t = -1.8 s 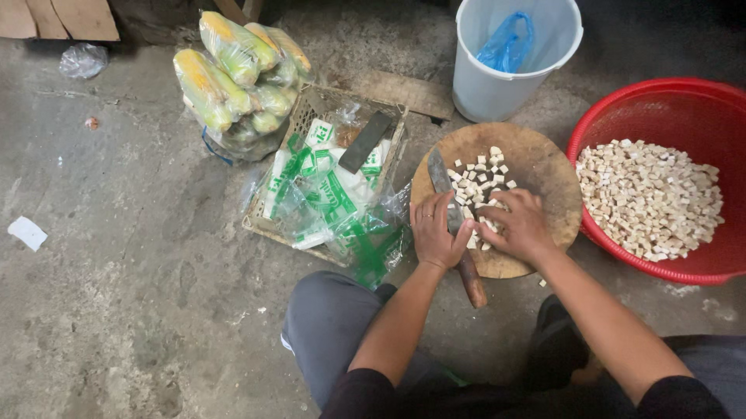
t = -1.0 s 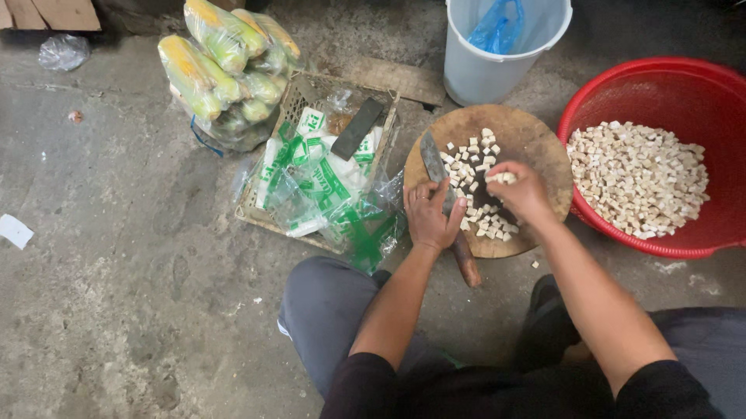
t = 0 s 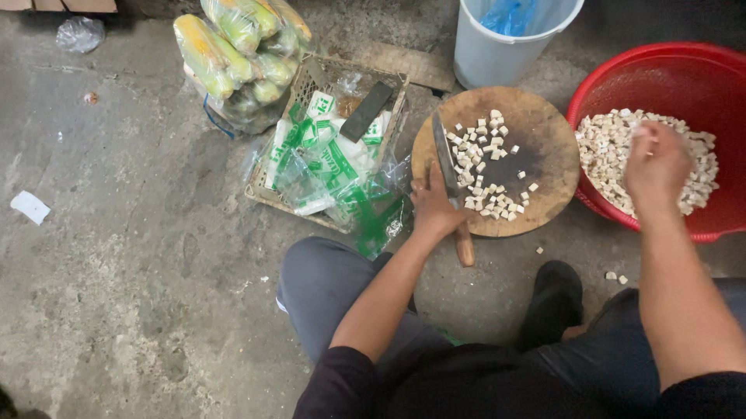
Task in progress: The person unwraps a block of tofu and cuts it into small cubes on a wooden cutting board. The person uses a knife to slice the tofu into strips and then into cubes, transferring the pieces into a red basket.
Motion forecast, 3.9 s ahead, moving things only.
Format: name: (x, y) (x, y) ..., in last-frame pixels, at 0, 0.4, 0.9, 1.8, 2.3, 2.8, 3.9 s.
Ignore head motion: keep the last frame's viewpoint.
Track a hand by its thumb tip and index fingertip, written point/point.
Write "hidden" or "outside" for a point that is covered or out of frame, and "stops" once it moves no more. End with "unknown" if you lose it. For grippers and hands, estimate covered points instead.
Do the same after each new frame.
large knife with wooden handle: (451, 189) (439, 189) (436, 173) stops
handful of white tofu cubes: (484, 196) (484, 196) (477, 168) (722, 88) hidden hidden hidden
handful of white tofu cubes: (486, 132) (486, 132) (486, 132) (486, 132) (486, 132) (467, 141) (455, 157)
left hand: (473, 214)/(430, 162) (461, 202)/(414, 165) (456, 182)/(413, 152) (457, 193)/(410, 151) stops
right hand: (645, 133)/(642, 130) (457, 209)/(490, 152) (456, 182)/(459, 167) (703, 89)/(713, 74) (501, 213)/(524, 160) (454, 177)/(462, 114) (442, 161)/(438, 141)

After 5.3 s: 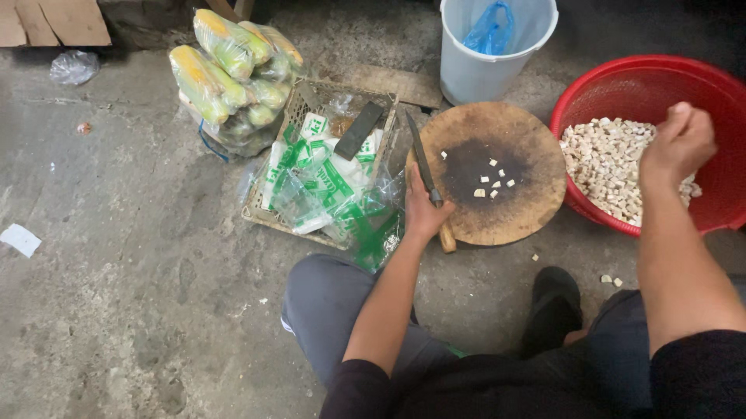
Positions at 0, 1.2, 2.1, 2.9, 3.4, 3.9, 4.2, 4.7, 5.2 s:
large knife with wooden handle: (429, 182) (440, 184) (470, 188) (454, 172) (454, 172) (454, 172) (442, 179) (554, 150) (608, 177)
white tofu block: hidden hidden hidden hidden hidden (291, 140) (293, 130) (324, 96) (497, 223)
clear plastic wrapper with green print: hidden hidden hidden hidden hidden (291, 140) (293, 130) (324, 96) (497, 223)
left hand: (451, 205)/(410, 162) (457, 207)/(427, 158) (462, 195)/(438, 168) (253, 143)/(258, 150) (288, 164)/(274, 154) (282, 162)/(267, 153) (293, 147)/(276, 137) (284, 89)/(302, 75) (494, 211)/(495, 185)
right hand: (686, 108)/(669, 121) (490, 218)/(491, 204) (478, 232)/(501, 231) unknown

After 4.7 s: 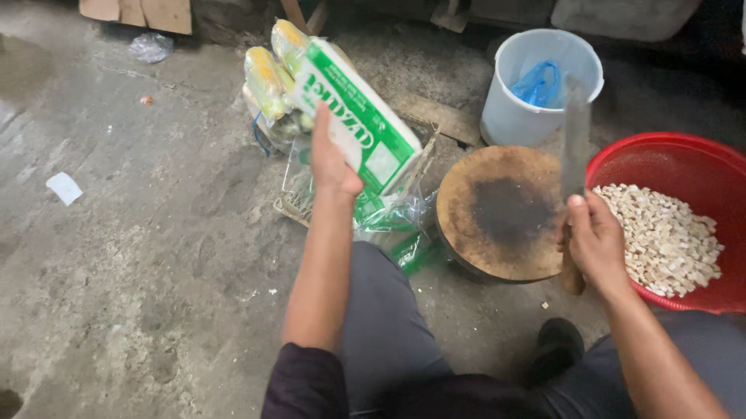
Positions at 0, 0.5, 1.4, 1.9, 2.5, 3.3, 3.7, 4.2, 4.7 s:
large knife with wooden handle: (574, 186) (630, 215) (563, 209) (527, 238) (522, 247) (559, 273) (557, 269) (539, 265) (520, 267)
white tofu block: (359, 119) (516, 252) (508, 264) (499, 265) (502, 270) (551, 214) (555, 210) (544, 197) (523, 194)
clear plastic wrapper with green print: (359, 119) (516, 252) (508, 264) (499, 265) (502, 270) (551, 214) (555, 210) (544, 197) (523, 194)
left hand: (323, 110)/(340, 98) (514, 239)/(515, 215) (511, 256)/(505, 234) (505, 243)/(500, 226) (520, 266)/(506, 249) (525, 250)/(526, 221) (524, 244)/(524, 217) (516, 236)/(515, 210) (497, 224)/(500, 199)
right hand: (573, 200)/(565, 210) (570, 253)/(602, 253) (533, 260)/(560, 240) (516, 284)/(544, 277) (517, 283)/(519, 278) (564, 241)/(552, 249) (551, 253)/(545, 267) (527, 267)/(529, 280) (516, 278)/(520, 294)

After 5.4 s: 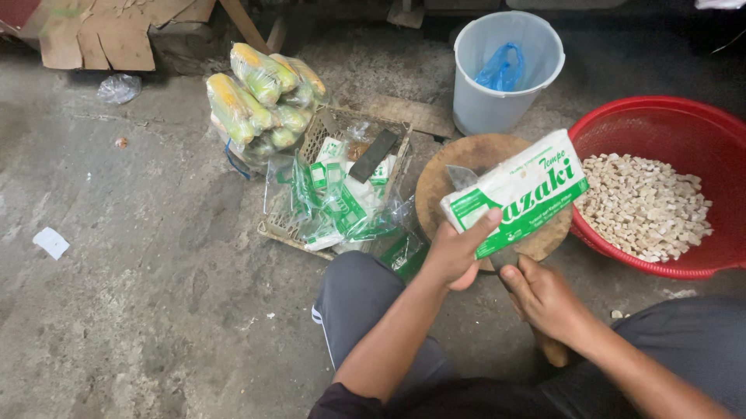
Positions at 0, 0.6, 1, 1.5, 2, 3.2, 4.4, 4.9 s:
large knife with wooden handle: (505, 258) (498, 270) (484, 286) (486, 290) (520, 202) (515, 215) stops
white tofu block: (515, 193) (488, 212) (429, 177) (407, 178) (421, 181) (436, 184) (464, 229) (461, 225)
clear plastic wrapper with green print: (515, 193) (488, 212) (428, 178) (407, 178) (421, 181) (487, 295) (550, 218) (372, 126)
left hand: (496, 214)/(504, 196) (427, 197)/(516, 194) (402, 164)/(443, 155) (368, 170)/(412, 137) (385, 190)/(413, 165) (400, 183)/(423, 167) (512, 250)/(471, 175) (370, 150)/(350, 124)
right hand: (503, 269)/(505, 280) (522, 271)/(493, 276) (499, 288)/(467, 288) (511, 301)/(482, 297) (529, 228)/(527, 203) (472, 369)/(472, 361) (574, 203)/(585, 205) (532, 213)/(546, 200)

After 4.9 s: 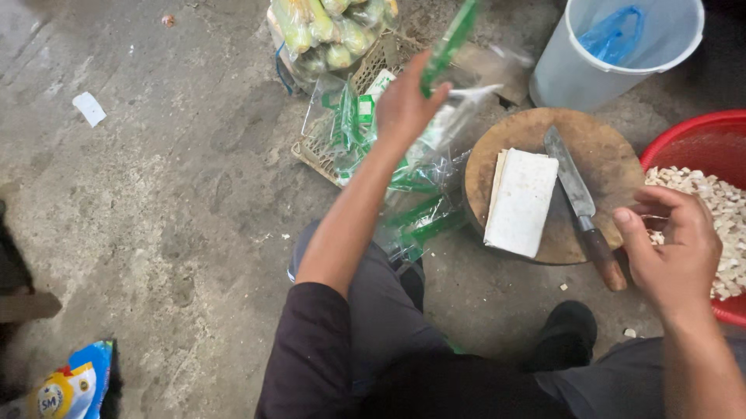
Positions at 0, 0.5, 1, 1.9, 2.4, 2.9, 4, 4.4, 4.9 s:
large knife with wooden handle: (582, 206) (582, 206) (582, 206) (582, 206) (582, 206) (582, 206) (602, 215) (581, 237) (574, 232)
white tofu block: (520, 203) (520, 203) (520, 203) (520, 203) (520, 203) (520, 203) (520, 203) (516, 197) (532, 193)
clear plastic wrapper with green print: (452, 64) (331, 110) stops
crumpled clear and green wrapper: (417, 178) (417, 178) (417, 178) (370, 110) (350, 47) (360, 73) stops
crumpled clear and green wrapper: (423, 221) (423, 221) (423, 221) (423, 221) (423, 221) (404, 213) (417, 118) (442, 143) (442, 143)
left hand: (444, 92)/(429, 55) (435, 169)/(398, 132) (434, 248)/(427, 198) (348, 107)/(350, 111) (415, 108)/(409, 100) (445, 201)/(441, 191) (399, 82)/(342, 78) (516, 185)/(489, 186) (524, 196)/(505, 185)
right hand: (621, 212)/(644, 201) (610, 204)/(635, 195) (610, 200)/(642, 185) (600, 217)/(631, 193) (596, 215)/(625, 198) (614, 217)/(637, 198) (609, 267)/(624, 229) (576, 276)/(592, 264) (576, 269)/(596, 247)

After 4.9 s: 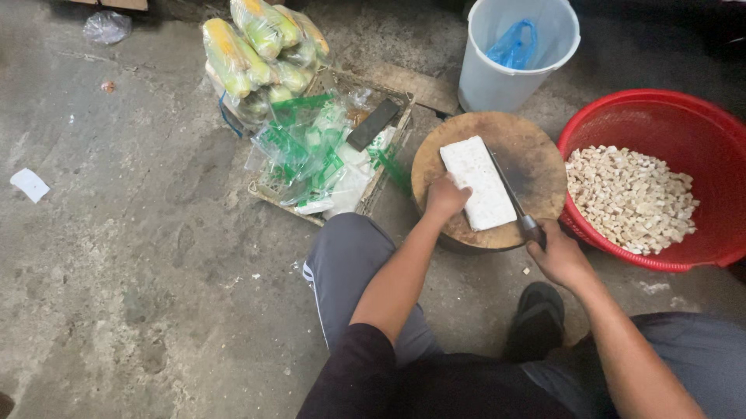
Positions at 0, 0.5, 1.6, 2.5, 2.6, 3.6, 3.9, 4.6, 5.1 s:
large knife with wooden handle: (519, 209) (527, 201) (507, 187) (534, 210) (518, 202) (560, 303) (557, 251) (502, 193) (549, 277)
left hand: (472, 187)/(455, 181) (485, 198)/(446, 153) (499, 206)/(481, 130) (499, 213)/(473, 139) (498, 214)/(473, 140) (497, 215)/(476, 143) (496, 221)/(470, 144) (496, 218)/(468, 140) (495, 213)/(476, 139)
right hand: (527, 240)/(539, 219) (525, 227)/(543, 216) (508, 202)/(524, 203) (539, 239)/(554, 238) (521, 224)/(538, 225) (578, 342)/(595, 350) (562, 288)/(578, 295) (505, 212)/(521, 215) (563, 312)/(583, 314)

